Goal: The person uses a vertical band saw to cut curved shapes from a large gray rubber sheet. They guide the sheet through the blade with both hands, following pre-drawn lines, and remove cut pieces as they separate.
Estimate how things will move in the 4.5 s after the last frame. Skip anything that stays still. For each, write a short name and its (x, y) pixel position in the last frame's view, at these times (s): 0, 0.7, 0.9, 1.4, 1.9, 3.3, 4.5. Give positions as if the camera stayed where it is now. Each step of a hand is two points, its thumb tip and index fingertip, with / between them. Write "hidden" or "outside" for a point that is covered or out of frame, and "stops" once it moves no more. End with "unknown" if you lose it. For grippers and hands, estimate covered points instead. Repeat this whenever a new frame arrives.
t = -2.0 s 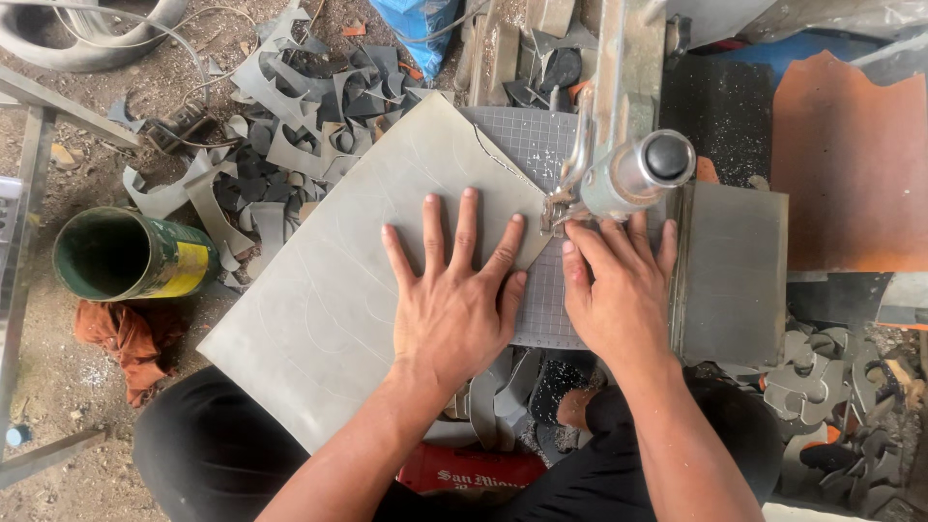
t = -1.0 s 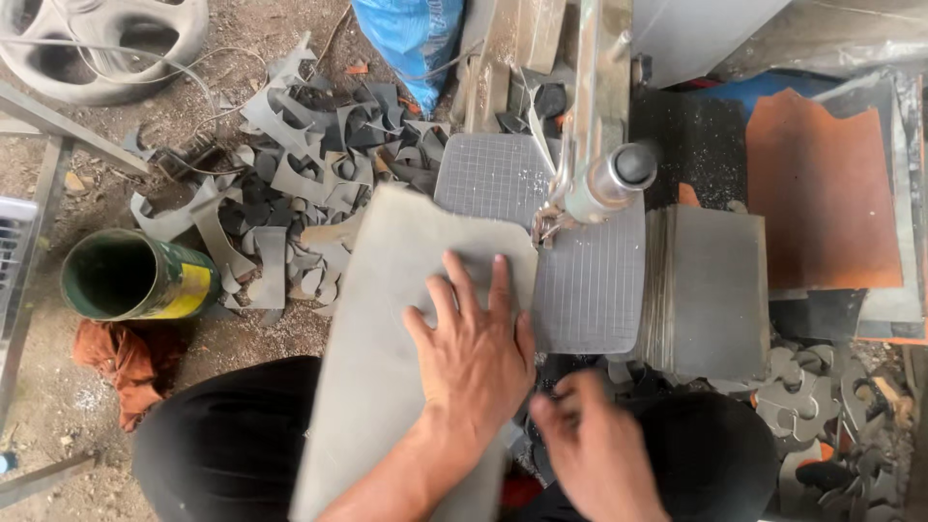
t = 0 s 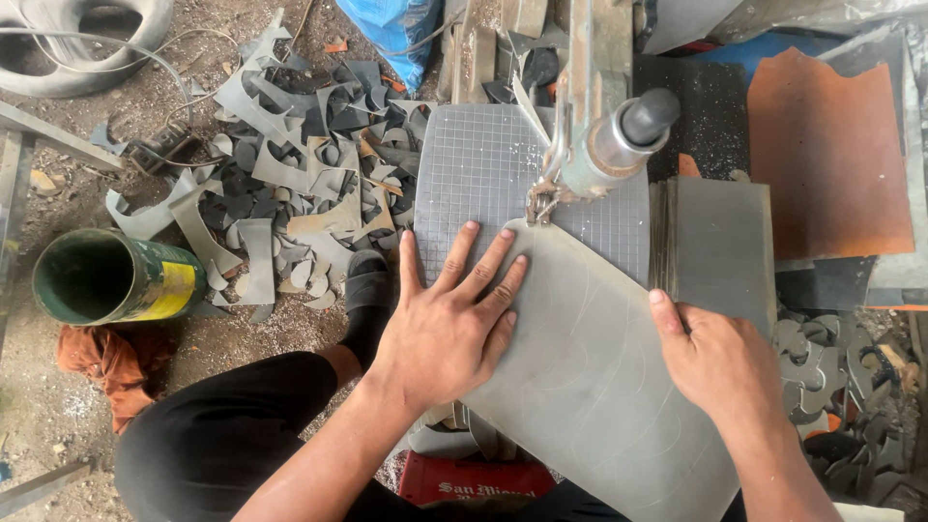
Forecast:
large gray rubber sheet: (594, 370) (611, 345) (616, 340) (616, 312) (621, 290) (633, 221) (628, 170)
left hand: (507, 316)/(519, 260) (500, 292)/(502, 261) (504, 283)/(506, 252) (503, 253)/(505, 218) (509, 229)/(511, 195) (506, 217)/(499, 169) (508, 168)/(496, 123)
right hand: (659, 298)/(666, 330) (667, 266)/(683, 298) (673, 254)/(691, 285) (672, 228)/(691, 258) (671, 212)/(693, 244) (562, 260)/(585, 196) (567, 216)/(587, 182)

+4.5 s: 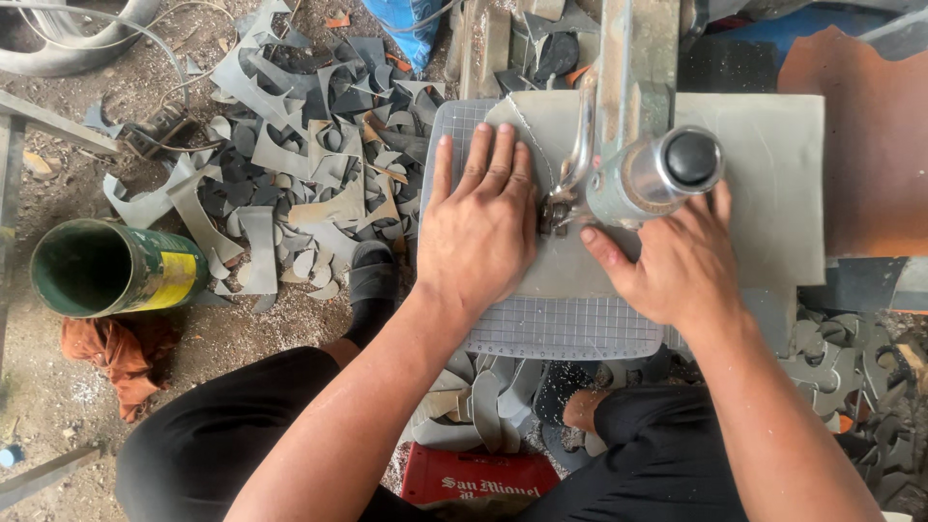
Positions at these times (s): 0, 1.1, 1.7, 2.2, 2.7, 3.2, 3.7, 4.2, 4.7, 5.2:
large gray rubber sheet: (652, 196) (609, 119) (590, 104) (545, 78) (538, 69) (533, 90) (498, 96) (454, 121) (396, 168) (370, 196)
left hand: (527, 194)/(515, 145) (504, 239)/(478, 125) (504, 256)/(484, 115) (513, 257)/(477, 145) (512, 260)/(473, 154) (525, 262)/(472, 167) (536, 268)/(460, 182) (543, 266)/(453, 210) (526, 304)/(492, 242) (543, 294)/(524, 235)
right hand: (586, 239)/(607, 201) (591, 176)/(615, 96) (573, 135)/(594, 47) outside outside outside (633, 137)/(633, 106) (561, 317)/(554, 280) (573, 308)/(578, 276) (577, 305)/(584, 263)

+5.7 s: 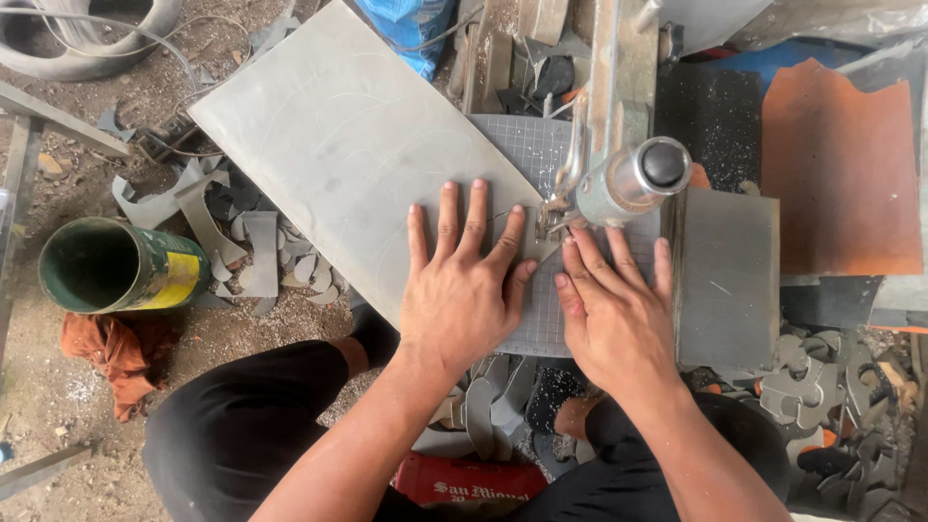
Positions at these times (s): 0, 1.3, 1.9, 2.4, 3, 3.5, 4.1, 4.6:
large gray rubber sheet: (370, 167) (356, 151) (418, 314) (694, 297) (667, 238) (674, 226) (669, 237) (666, 226)
left hand: (529, 264)/(516, 208) (468, 223)/(494, 171) (486, 232)/(459, 175) (528, 303)/(519, 290) (511, 225)/(485, 175) (516, 202)/(491, 144) (516, 222)/(495, 161) (519, 212)/(496, 151)
right hand: (561, 283)/(567, 246) (464, 354)/(491, 272) (471, 436)/(485, 343) (590, 288)/(641, 226) (572, 260)/(592, 212) (574, 246)/(591, 218) (568, 262)/(589, 219) (569, 250)/(584, 207)

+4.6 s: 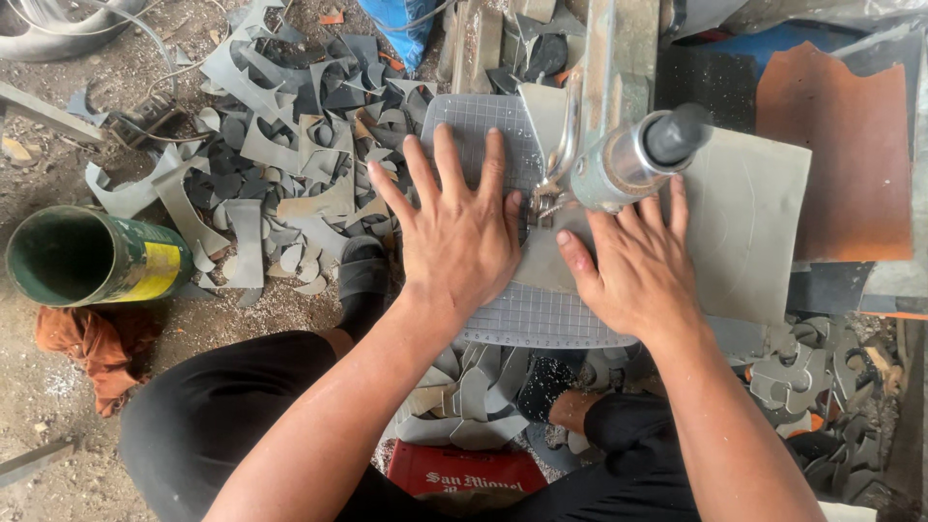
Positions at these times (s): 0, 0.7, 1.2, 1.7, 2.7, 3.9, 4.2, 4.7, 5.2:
large gray rubber sheet: (667, 210) (659, 184) (663, 179) (670, 235) (653, 268) (634, 348) (584, 372) (454, 360) (440, 353)
left hand: (511, 196)/(487, 130) (518, 179)/(503, 108) (517, 161)/(509, 85) (525, 133)/(513, 60) (559, 101)/(572, 42) (412, 262)/(367, 240) (517, 477)/(504, 417) (367, 398)/(360, 365) (348, 386)/(341, 350)
right hand: (565, 236)/(580, 192) (569, 217)/(578, 185) (574, 216)/(575, 184) (586, 250)/(612, 199) (576, 236)/(637, 174) (573, 252)/(646, 248) (544, 265)/(623, 252) (566, 363)/(576, 317) (556, 350)/(556, 307)

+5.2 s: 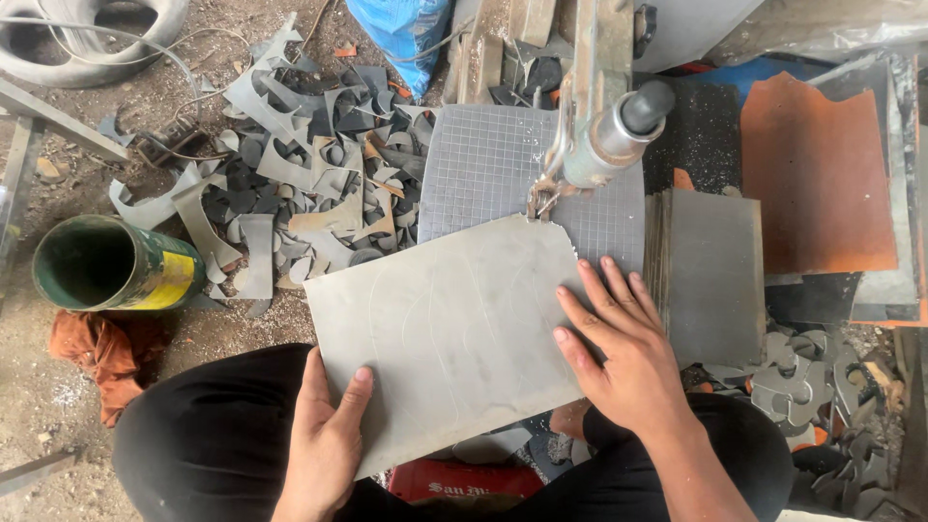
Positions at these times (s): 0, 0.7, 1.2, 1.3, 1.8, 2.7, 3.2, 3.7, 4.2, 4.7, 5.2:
large gray rubber sheet: (452, 336) (452, 320) (457, 305) (456, 302) (458, 284) (456, 238) (465, 205) (455, 192) (466, 174) (470, 163) (470, 141)
left hand: (366, 367)/(358, 336) (365, 347)/(353, 316) (371, 334)/(359, 310) (372, 331)/(359, 309) (375, 308)/(365, 291) (366, 241)/(357, 224) (362, 181)/(330, 148) (492, 199)/(449, 136) (496, 174)/(457, 109) (496, 156)/(459, 93) (498, 136)/(469, 75)
right hand: (562, 333)/(561, 292) (565, 308)/(563, 278) (570, 287)/(565, 261) (571, 282)/(565, 256) (573, 267)/(566, 238) (568, 241)/(572, 204) (563, 237)/(574, 204) (558, 240)/(568, 196) (558, 226)/(561, 196) (573, 206)/(570, 174) (580, 210)/(583, 160)

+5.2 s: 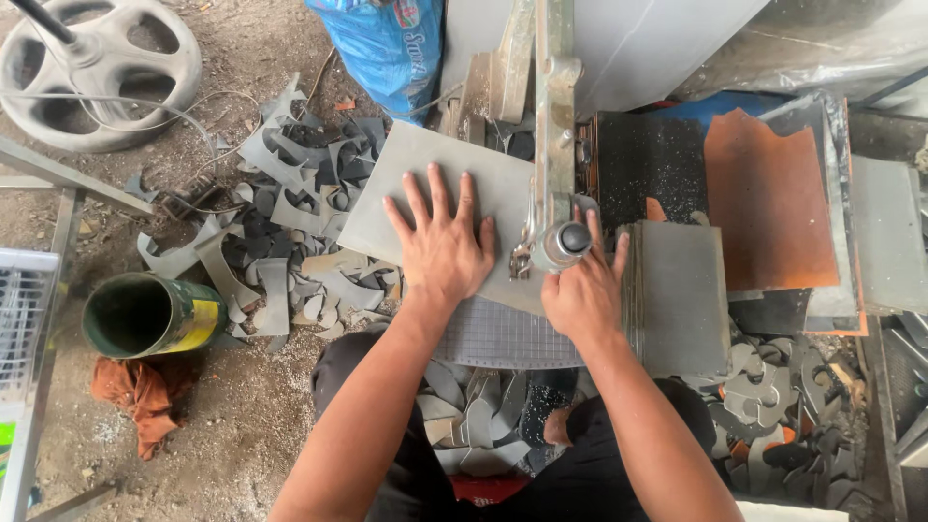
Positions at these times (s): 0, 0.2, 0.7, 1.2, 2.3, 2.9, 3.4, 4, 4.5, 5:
large gray rubber sheet: (464, 220) (466, 211) (479, 193) (498, 177) (577, 180) (617, 202) (632, 287) (634, 274) (635, 256) (612, 196)
left hand: (486, 221)/(461, 173) (489, 213)/(468, 164) (508, 194)/(499, 146) (519, 181)/(521, 138) (540, 131)/(540, 76) (516, 330)/(503, 281) (511, 325)/(494, 275) (510, 311)/(497, 262) (511, 295)/(500, 245) (500, 284)/(484, 234)
right hand: (555, 269)/(556, 228) (556, 266)/(560, 223) (555, 267)/(568, 227) (542, 247)/(588, 209) (553, 298)/(557, 242) (540, 300)/(566, 246) (529, 306)/(558, 269) (531, 294)/(550, 279) (534, 280)/(552, 271) (556, 276)/(553, 256)

